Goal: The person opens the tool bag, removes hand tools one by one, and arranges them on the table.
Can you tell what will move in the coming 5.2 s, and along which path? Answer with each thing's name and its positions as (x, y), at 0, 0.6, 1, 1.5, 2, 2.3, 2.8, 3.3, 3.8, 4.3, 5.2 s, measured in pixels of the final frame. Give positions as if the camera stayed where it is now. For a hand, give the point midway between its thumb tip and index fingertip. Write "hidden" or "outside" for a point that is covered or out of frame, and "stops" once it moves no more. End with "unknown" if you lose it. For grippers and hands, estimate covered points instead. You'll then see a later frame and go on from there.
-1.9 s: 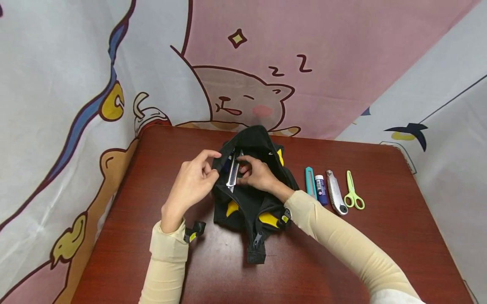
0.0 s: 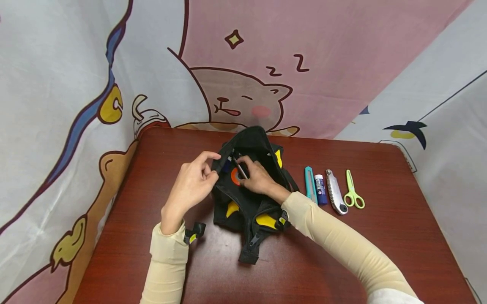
black and silver utility knife: (240, 170) (243, 165) (243, 165) (247, 171) (264, 169) (286, 171) (342, 178) (379, 191) (380, 189) (376, 188) (370, 188)
right hand: (243, 172) (246, 164) (245, 165) (250, 170) (268, 168) (291, 170) (347, 177) (385, 190) (388, 189) (384, 189) (379, 194)

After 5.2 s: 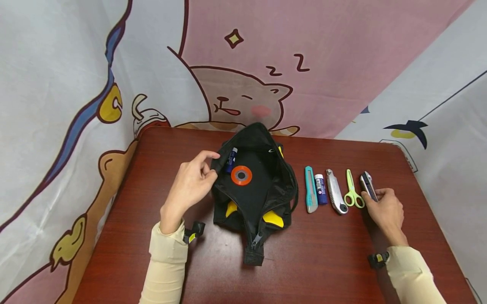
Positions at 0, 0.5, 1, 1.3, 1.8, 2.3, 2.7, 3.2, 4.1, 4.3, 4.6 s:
black and silver utility knife: (370, 188) (369, 187) (369, 189) (369, 189) (368, 195) (363, 195) stops
right hand: (379, 194) (378, 195) (377, 196) (379, 195) (388, 181) (377, 170) (351, 158) (311, 151) (264, 152) (255, 156) (247, 162)

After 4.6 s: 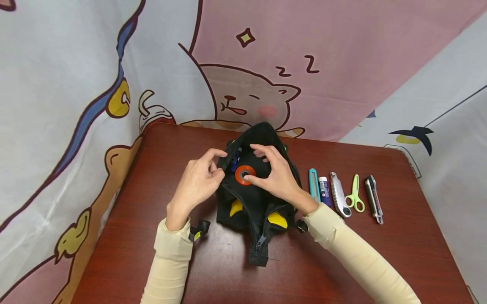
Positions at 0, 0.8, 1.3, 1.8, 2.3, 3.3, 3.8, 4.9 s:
orange tape roll: (245, 176) (245, 176) (245, 176) (245, 176) (246, 176) (250, 175) (253, 172) (311, 160)
right hand: (253, 162) (248, 174) (247, 173) (248, 174) (248, 174) (252, 172) (255, 170) (316, 158)

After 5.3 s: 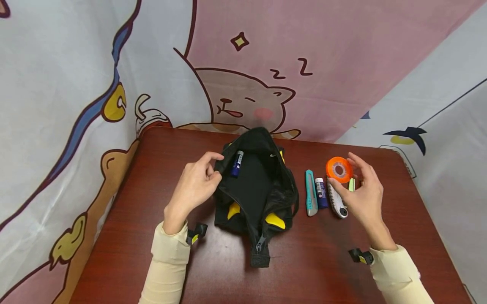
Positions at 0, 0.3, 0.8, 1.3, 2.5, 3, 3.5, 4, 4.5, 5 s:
orange tape roll: (339, 170) (362, 175) (384, 184) (391, 195) (385, 199) stops
right hand: (347, 167) (370, 172) (394, 180) (401, 191) (395, 196) (405, 192) (400, 176) (358, 158) (311, 147) (276, 147)

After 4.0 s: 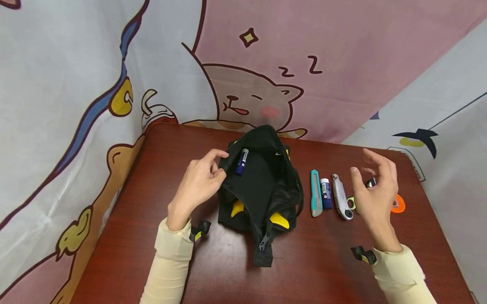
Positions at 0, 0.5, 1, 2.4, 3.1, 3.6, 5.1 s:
right hand: (366, 160) (319, 148) (283, 146) (247, 162) (244, 167) (245, 166) (244, 173)

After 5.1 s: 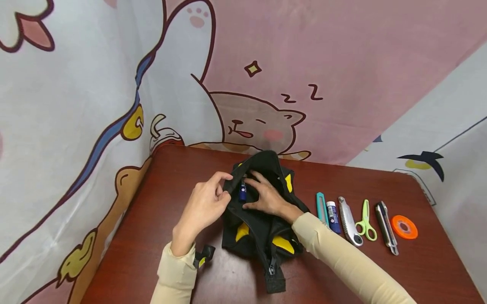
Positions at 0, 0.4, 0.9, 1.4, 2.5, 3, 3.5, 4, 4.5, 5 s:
blue glue stick: (243, 190) (244, 191) (245, 193) (247, 198) (282, 194) (331, 195) (362, 203) (390, 211) (409, 221) (424, 226)
right hand: (248, 193) (248, 196) (248, 197) (249, 204) (284, 202) (333, 203) (366, 210) (392, 216) (411, 221) (424, 224)

